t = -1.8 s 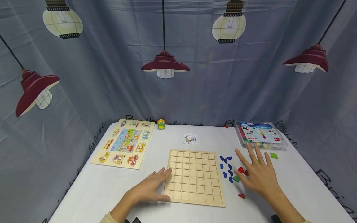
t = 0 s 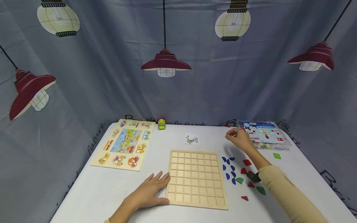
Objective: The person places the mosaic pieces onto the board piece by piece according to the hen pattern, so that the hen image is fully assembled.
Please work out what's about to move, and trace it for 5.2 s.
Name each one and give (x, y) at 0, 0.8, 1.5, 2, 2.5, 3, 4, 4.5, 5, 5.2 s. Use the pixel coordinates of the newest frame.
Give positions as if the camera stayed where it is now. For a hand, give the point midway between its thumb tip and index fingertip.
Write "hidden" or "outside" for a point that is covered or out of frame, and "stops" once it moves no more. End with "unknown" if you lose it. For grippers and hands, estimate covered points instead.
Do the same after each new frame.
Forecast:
red quarter-circle mosaic piece: hidden hidden hidden (226, 128) (219, 139) (223, 148) stops
right hand: (230, 136) (231, 127) (231, 126) (229, 126) (223, 137) (225, 145) (227, 149) stops

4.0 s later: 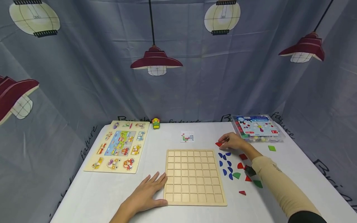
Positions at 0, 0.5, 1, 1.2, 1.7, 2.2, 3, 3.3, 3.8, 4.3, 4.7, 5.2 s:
red quarter-circle mosaic piece: (219, 144) (218, 144) (219, 144) (218, 144) (219, 145) (216, 144) (195, 151) (184, 158) (178, 161) stops
right hand: (223, 145) (223, 146) (223, 146) (222, 146) (223, 146) (220, 146) (199, 153) (189, 160) (182, 163) stops

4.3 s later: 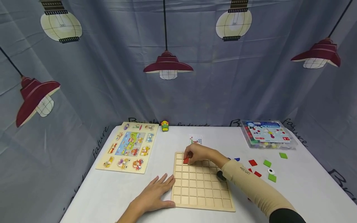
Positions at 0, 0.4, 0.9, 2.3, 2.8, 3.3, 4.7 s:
red triangle mosaic piece: (249, 199) (249, 199) (249, 199) (249, 199) (268, 206) (288, 214) (288, 213)
right hand: (190, 163) (190, 164) (190, 165) (209, 162) (237, 165) (268, 171) (273, 172)

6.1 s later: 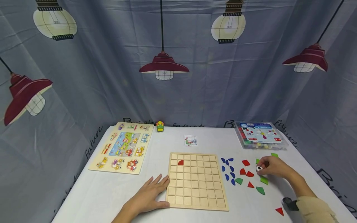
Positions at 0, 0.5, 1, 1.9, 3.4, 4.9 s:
round white eye mosaic piece: (259, 168) (243, 167) (217, 164) (183, 168) (180, 168) (180, 168)
right hand: (262, 171) (246, 170) (220, 166) (186, 171) (183, 172) (238, 179)

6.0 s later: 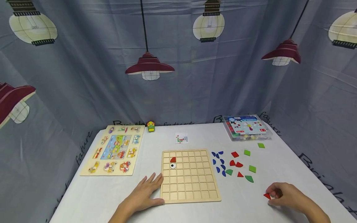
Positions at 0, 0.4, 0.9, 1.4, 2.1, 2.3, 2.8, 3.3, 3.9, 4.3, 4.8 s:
red triangle mosaic piece: (268, 196) (268, 196) (268, 196) (268, 196) (268, 194) (265, 190) (243, 178) (216, 168) (190, 163) (178, 163) (168, 164)
right hand: (271, 199) (272, 199) (270, 200) (272, 201) (271, 199) (268, 194) (247, 182) (220, 171) (194, 166) (182, 166) (172, 167)

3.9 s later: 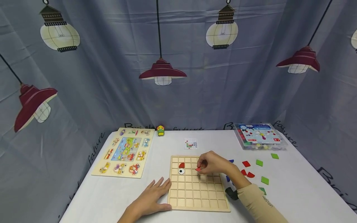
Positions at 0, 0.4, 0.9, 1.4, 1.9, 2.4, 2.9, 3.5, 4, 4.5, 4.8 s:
red triangle mosaic piece: (199, 169) (187, 169) (176, 169) stops
right hand: (203, 172) (190, 172) (180, 172) (178, 174) (179, 174) (180, 174) (182, 174) (201, 170) (221, 170) (245, 177) (258, 179)

